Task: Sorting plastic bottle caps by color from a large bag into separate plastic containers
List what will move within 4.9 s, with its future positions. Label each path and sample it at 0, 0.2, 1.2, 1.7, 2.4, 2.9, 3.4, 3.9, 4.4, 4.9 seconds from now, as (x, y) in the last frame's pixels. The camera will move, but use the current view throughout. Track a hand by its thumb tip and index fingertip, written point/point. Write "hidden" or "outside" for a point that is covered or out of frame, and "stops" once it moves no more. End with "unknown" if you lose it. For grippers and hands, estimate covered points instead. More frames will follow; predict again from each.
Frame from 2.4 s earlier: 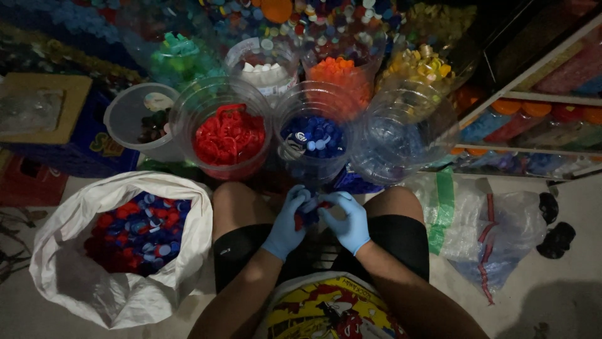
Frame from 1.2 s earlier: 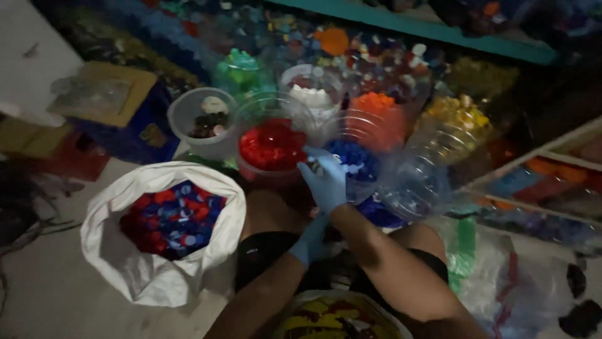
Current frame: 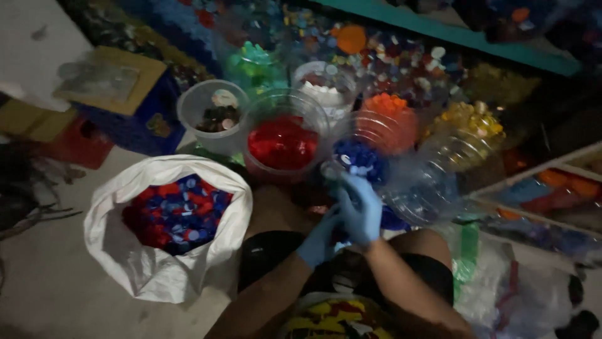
handful of red and blue bottle caps: hidden (346, 222) (356, 241) (353, 239) (353, 234) (354, 235) stops
small pale blue bottle cap: hidden hidden hidden (370, 225) (391, 168) hidden hidden hidden hidden hidden
dark blue bottle cap: hidden hidden hidden hidden hidden hidden hidden (368, 224) (380, 222) (384, 150)
left hand: (346, 202)/(346, 191) (348, 205)/(346, 200) (367, 218)/(367, 221) (356, 211)/(362, 214) (354, 213)/(356, 219) (357, 214)/(360, 218) (358, 211)/(362, 216) (360, 218)/(364, 219) stops
right hand: (338, 189)/(339, 176) (365, 225)/(363, 217) (365, 230)/(370, 217) (369, 230)/(372, 219) (388, 174)/(397, 164) (376, 141)/(385, 133) (403, 196)/(407, 184) (371, 234)/(373, 221) (378, 231)/(383, 218) (381, 158)/(388, 139)

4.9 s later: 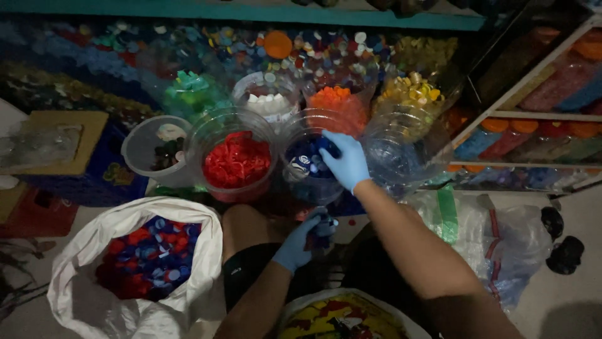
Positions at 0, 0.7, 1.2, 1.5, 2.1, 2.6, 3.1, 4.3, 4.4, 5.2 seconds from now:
handful of red and blue bottle caps: (321, 234) (323, 233) (321, 231) (319, 233) (317, 232) (316, 231) (317, 229) (313, 228) (313, 230) (313, 220)
left hand: (320, 216)/(325, 212) (324, 216)/(326, 211) (319, 213)/(323, 211) (319, 210)/(325, 208) (316, 205)/(321, 204) (314, 201)/(321, 203) (315, 206)/(319, 213) (309, 202)/(315, 202) (310, 202)/(315, 200) (302, 211)/(311, 203)
right hand: (322, 152)/(323, 133) (323, 137)/(328, 121) (340, 228)/(341, 211) (330, 234)/(327, 220) (330, 231)/(324, 218) (325, 242)/(319, 227) (331, 165)/(333, 144) (319, 244)/(317, 224) (315, 245)/(312, 224) (308, 236)/(308, 225)

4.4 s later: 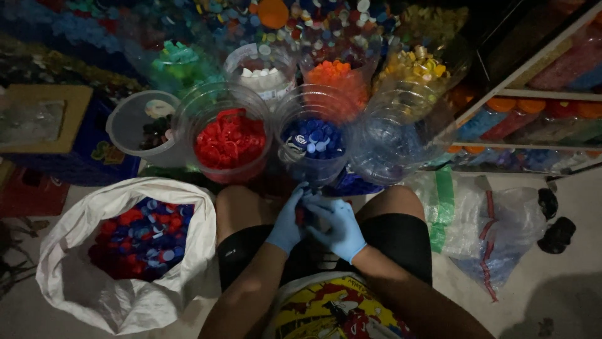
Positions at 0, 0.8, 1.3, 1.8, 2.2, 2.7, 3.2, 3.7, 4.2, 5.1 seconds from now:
large pale blue ringed cap: hidden hidden hidden hidden hidden hidden hidden hidden (318, 205) (326, 159)
left hand: (303, 183)/(309, 181) (296, 192)/(305, 184) (301, 191)/(307, 192) (318, 218)/(310, 186) (303, 186)/(309, 185) (304, 186)/(309, 190) (310, 192)/(314, 190) (311, 189)/(318, 192) (317, 192)/(324, 196) (315, 185)/(313, 198)
right hand: (308, 227)/(306, 206) (302, 218)/(301, 207) (268, 170)/(270, 165) (225, 121)/(228, 111) (266, 131)/(263, 122) (329, 214)/(329, 200) (317, 213)/(324, 200) (322, 206)/(321, 201) (326, 203)/(325, 198) (336, 153)/(336, 150)

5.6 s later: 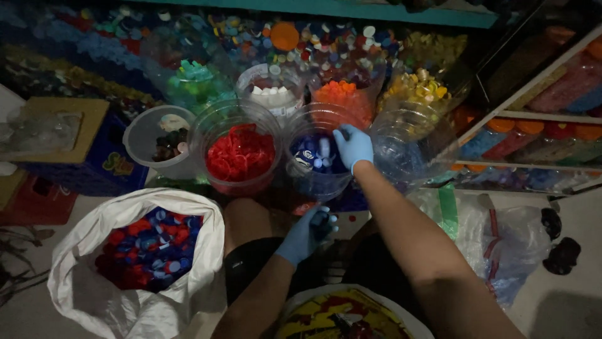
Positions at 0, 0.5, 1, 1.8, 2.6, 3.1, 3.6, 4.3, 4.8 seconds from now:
large sky blue cap: hidden hidden hidden hidden (328, 215) (336, 136) (337, 144) stops
left hand: (322, 204)/(327, 211) (320, 203)/(324, 210) (319, 206)/(328, 212) (319, 207)/(323, 208) (320, 211)/(327, 209) (318, 204)/(322, 207) (320, 204)/(325, 208) (331, 222)/(331, 222) (326, 213)/(326, 221)
right hand: (335, 133)/(340, 130) (351, 202)/(348, 193) (322, 231)/(326, 208) (321, 233)/(322, 208) (326, 227)/(331, 203) (331, 148)/(341, 120) (353, 147)/(362, 129) (331, 223)/(331, 208) (329, 225)/(329, 219)

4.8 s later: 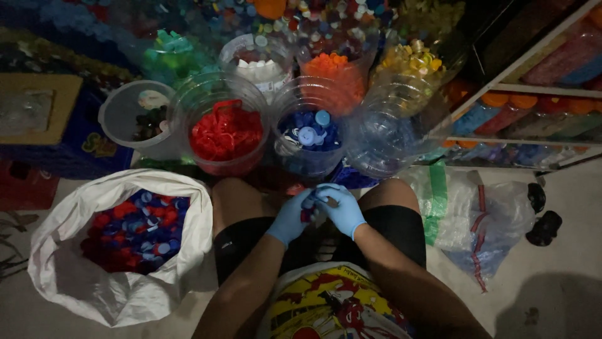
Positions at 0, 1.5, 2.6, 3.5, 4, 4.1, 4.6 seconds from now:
right hand: (317, 201)/(316, 195) (342, 116)/(336, 115) (330, 197)/(329, 185) (317, 199)/(317, 196) (319, 197)/(317, 177) (319, 195)/(316, 180) (322, 197)/(327, 185)

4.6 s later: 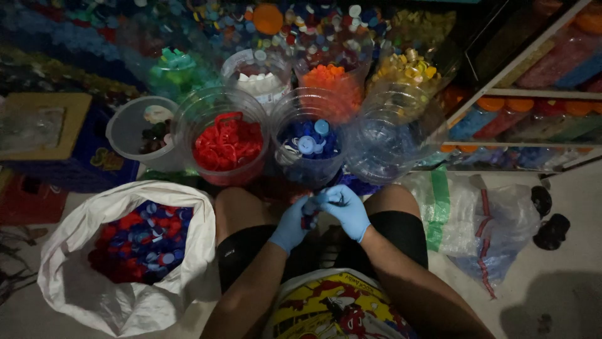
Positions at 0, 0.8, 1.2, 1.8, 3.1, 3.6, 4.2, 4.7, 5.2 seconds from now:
small blue bottle cap: (320, 200) (330, 157) (321, 128) hidden hidden hidden hidden hidden hidden
left hand: (312, 194)/(314, 204) (311, 199)/(322, 202) (312, 201)/(322, 202) (308, 199)/(316, 202) (301, 196)/(311, 196) (315, 217)/(317, 211) (313, 210)/(314, 202) (308, 198)/(305, 201) (304, 196)/(306, 205)
right hand: (323, 205)/(328, 194) (325, 163)/(332, 161) (324, 134)/(330, 125) (334, 211)/(331, 201) (325, 193)/(330, 181) (245, 143)/(253, 130) (243, 124)/(250, 108) (329, 222)/(328, 211) (313, 226)/(313, 205)

